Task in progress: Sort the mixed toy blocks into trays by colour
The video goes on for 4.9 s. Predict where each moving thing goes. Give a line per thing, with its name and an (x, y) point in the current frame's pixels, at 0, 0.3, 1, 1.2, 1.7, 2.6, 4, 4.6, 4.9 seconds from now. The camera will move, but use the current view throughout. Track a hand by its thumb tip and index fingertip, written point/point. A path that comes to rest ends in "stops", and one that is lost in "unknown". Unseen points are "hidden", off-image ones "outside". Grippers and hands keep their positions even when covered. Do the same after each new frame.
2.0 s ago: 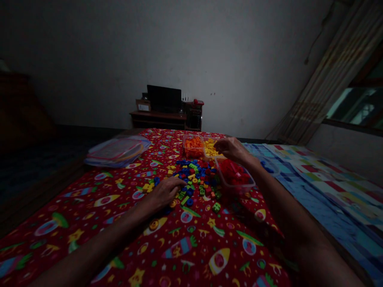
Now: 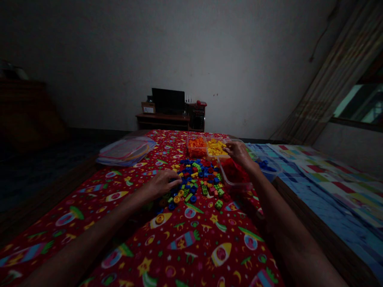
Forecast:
left hand: (182, 180)/(180, 184) (175, 174)/(174, 177) (164, 180)/(168, 175) (164, 181)/(168, 176) (154, 188)/(160, 182) unknown
right hand: (223, 147)/(224, 149) (222, 140)/(221, 138) (199, 177)/(195, 175) (193, 173)/(192, 174) (180, 176)/(180, 180) (175, 175)/(170, 168) (183, 178)/(181, 179) (185, 171)/(182, 171) (179, 175)/(174, 166)

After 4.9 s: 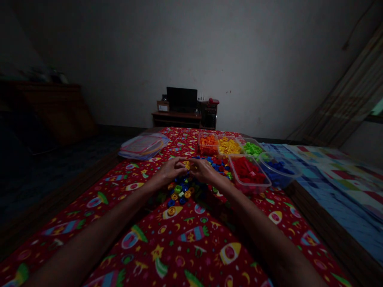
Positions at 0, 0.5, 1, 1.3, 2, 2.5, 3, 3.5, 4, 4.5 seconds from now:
handful of yellow blocks: (187, 165) (210, 150) hidden hidden hidden hidden hidden hidden hidden hidden
left hand: (188, 170)/(188, 161) (184, 164)/(185, 163) (174, 164)/(177, 163) (181, 169)/(185, 167) stops
right hand: (191, 171)/(186, 162) (210, 154)/(210, 155) (220, 152)/(219, 154) (218, 161)/(213, 161) (223, 158)/(221, 159) (244, 152)/(241, 153) (247, 159)/(245, 163) (235, 158)/(230, 158) (216, 164)/(213, 162) (210, 164)/(208, 161)

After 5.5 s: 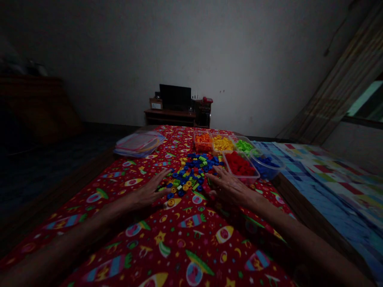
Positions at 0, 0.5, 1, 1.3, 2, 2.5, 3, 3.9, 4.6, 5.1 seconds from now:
small bunch of blue blocks: hidden hidden hidden hidden (208, 159) (205, 158) (199, 159) (264, 147) hidden hidden
left hand: (171, 190)/(171, 171) (199, 191)/(195, 166) (190, 157)/(192, 158) (193, 165)/(195, 164) (193, 168)/(192, 167) (194, 167)/(195, 165) (195, 160)/(195, 162) (189, 167)/(191, 166) (189, 163)/(190, 162) (190, 158)/(188, 154)
right hand: (213, 193)/(207, 178) (200, 187)/(196, 173) (200, 163)/(202, 164) (213, 160)/(205, 154) (211, 163)/(205, 160) (209, 158)/(204, 158) (203, 163)/(199, 157) (260, 146)/(261, 143) (212, 166)/(206, 162) (210, 164)/(206, 158)

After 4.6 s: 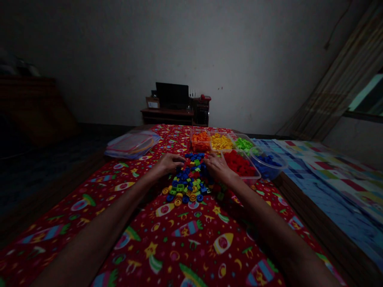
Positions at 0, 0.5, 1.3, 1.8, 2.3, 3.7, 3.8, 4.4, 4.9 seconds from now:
small bunch of blue blocks: hidden (206, 159) (198, 159) (265, 157) hidden hidden hidden hidden hidden
small bunch of blue blocks: hidden hidden hidden hidden hidden (258, 137) (264, 143) hidden hidden
left hand: (184, 165)/(186, 163) (185, 159)/(184, 155) (195, 160)/(196, 157) (182, 169)/(182, 169) (178, 169)/(179, 169) (185, 151)/(184, 153) (187, 150)/(187, 150) (206, 165)/(206, 166) (194, 173)/(198, 167)
right hand: (210, 167)/(203, 163) (208, 165)/(203, 158) (199, 164)/(194, 161) (260, 143)/(260, 138) (218, 166)/(214, 169) (257, 140)/(256, 137) (264, 146)/(262, 143) (246, 142)/(243, 141) (202, 172)/(197, 167)

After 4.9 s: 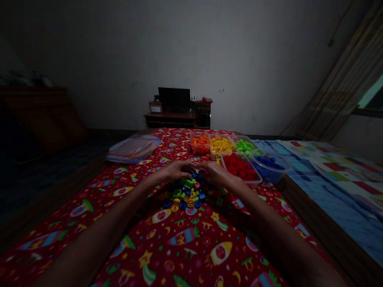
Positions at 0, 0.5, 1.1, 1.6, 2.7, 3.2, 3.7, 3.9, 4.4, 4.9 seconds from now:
small bunch of blue blocks: (195, 172) (208, 166) (196, 170) (259, 142) hidden hidden hidden hidden hidden hidden
small bunch of blue blocks: hidden hidden hidden hidden (202, 172) (196, 164) (233, 141) (258, 145) hidden hidden
left hand: (192, 177)/(197, 171) (189, 176)/(193, 173) (194, 168)/(192, 174) (192, 164)/(190, 169) (189, 171)/(192, 169) (196, 162)/(196, 156) (199, 163)/(200, 163) (200, 169)/(204, 169) (214, 161)/(220, 157) (208, 162)/(213, 164)
right hand: (201, 176)/(195, 170) (207, 170)/(206, 169) (199, 175)/(193, 168) (258, 145)/(259, 141) (210, 173)/(203, 172) (200, 167)/(195, 159) (235, 145)/(229, 141) (259, 145)/(257, 141) (244, 144)/(241, 144) (241, 145)/(237, 147)

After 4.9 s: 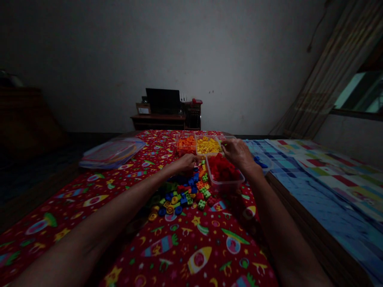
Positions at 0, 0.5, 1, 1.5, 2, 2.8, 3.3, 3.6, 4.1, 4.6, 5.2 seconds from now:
handful of green blocks: hidden hidden hidden hidden hidden (171, 186) (170, 178) (169, 179) (170, 173) (228, 135) (227, 144)
left hand: (194, 164)/(199, 167) (207, 168)/(207, 164) (206, 172)/(206, 171) (197, 177)/(192, 179) (179, 178)/(183, 172) (169, 190)/(177, 182) (164, 183)/(171, 177) (163, 177)/(168, 175) (168, 172)/(171, 164) (162, 165)/(164, 165) (166, 169)/(167, 170)
right hand: (223, 146)/(221, 148) (222, 149)/(219, 152) (217, 154)/(215, 156) (211, 159)/(209, 162) (188, 182)/(184, 180) (193, 160)/(193, 163) (175, 190)/(177, 185) (177, 181)/(175, 175) (169, 181)/(170, 176) (225, 135)/(228, 137) (223, 144)/(223, 141)

